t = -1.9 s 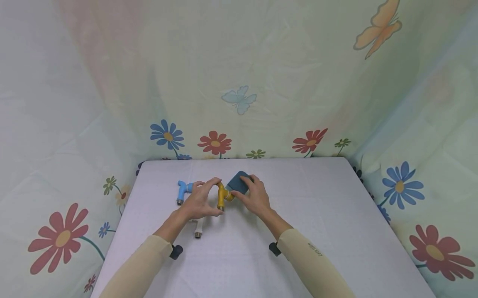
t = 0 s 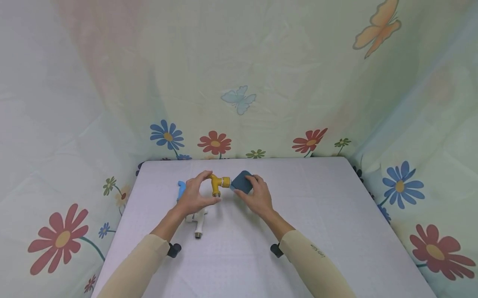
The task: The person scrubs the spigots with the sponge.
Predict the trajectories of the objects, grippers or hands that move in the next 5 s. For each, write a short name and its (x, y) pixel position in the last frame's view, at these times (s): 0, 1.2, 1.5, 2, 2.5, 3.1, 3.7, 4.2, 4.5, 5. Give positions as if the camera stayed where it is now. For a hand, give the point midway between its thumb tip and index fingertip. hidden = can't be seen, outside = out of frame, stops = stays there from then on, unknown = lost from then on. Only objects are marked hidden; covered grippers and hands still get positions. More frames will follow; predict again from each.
yellow spigot: (218, 183) (218, 189) (217, 189) (217, 189) (217, 190) (217, 192) (219, 193) stops
left hand: (227, 184) (232, 195) stops

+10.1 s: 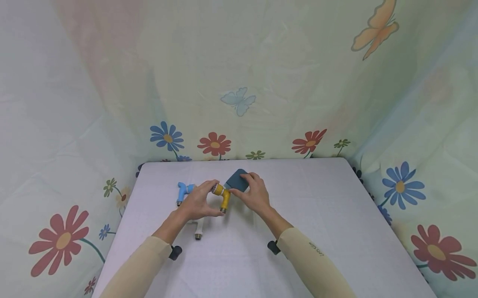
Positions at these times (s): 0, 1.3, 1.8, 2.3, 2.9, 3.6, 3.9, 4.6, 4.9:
yellow spigot: (225, 195) (225, 194) (223, 192) (220, 190) stops
dark blue sponge: (238, 180) (241, 180) (243, 179) (235, 181) (230, 185) stops
right hand: (246, 183) (250, 181) (251, 180) (243, 184) (238, 189) stops

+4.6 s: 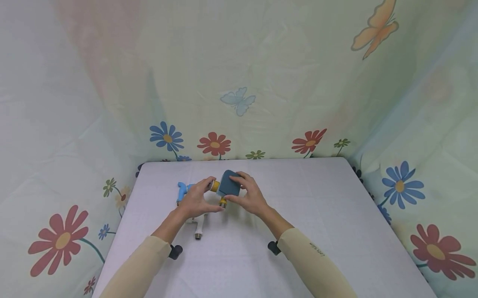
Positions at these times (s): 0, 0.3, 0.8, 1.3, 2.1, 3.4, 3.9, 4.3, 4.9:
yellow spigot: (217, 188) (218, 189) (222, 192) (224, 193) (224, 193) (225, 194) (223, 194) (217, 189) (224, 204)
dark blue sponge: (230, 183) (231, 182) (233, 179) (235, 179) (239, 178) (242, 178) (235, 179) (229, 182) (226, 184)
right hand: (238, 188) (238, 186) (241, 183) (243, 182) (246, 180) (250, 179) (243, 182) (238, 186) (235, 188)

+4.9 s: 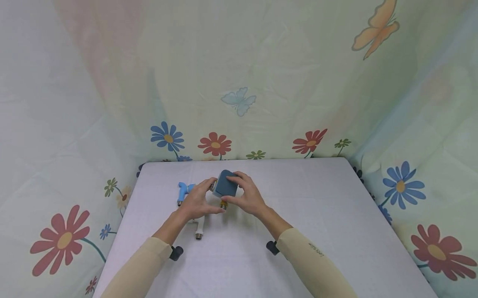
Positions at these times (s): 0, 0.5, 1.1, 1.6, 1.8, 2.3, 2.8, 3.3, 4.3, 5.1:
yellow spigot: (224, 204) (224, 202) (223, 194) (225, 202) (225, 206) (226, 213) (225, 214) (223, 217) stops
dark blue sponge: (226, 184) (228, 182) (235, 178) (236, 179) stops
left hand: (233, 194) (234, 195) (232, 196) (233, 204) (232, 208) (233, 215) (232, 217) (232, 219) (230, 225) (212, 192)
right hand: (235, 188) (236, 186) (242, 181) (244, 182) stops

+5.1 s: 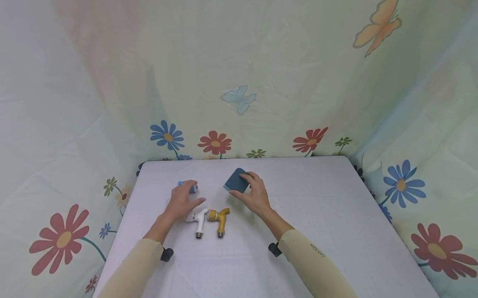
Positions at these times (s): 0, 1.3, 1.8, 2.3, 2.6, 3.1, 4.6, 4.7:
dark blue sponge: (237, 180) (237, 181) (237, 181) (238, 182) (237, 182) (237, 181) (227, 188) (227, 187)
light blue spigot: (187, 186) (185, 190) (185, 191) (185, 191) (186, 190) (195, 187) (217, 190) hidden
left hand: (212, 191) (193, 193) (194, 195) (195, 195) (194, 191) (203, 188) (231, 193) unknown
right hand: (246, 183) (245, 184) (246, 184) (246, 184) (245, 184) (245, 184) (235, 192) (236, 191)

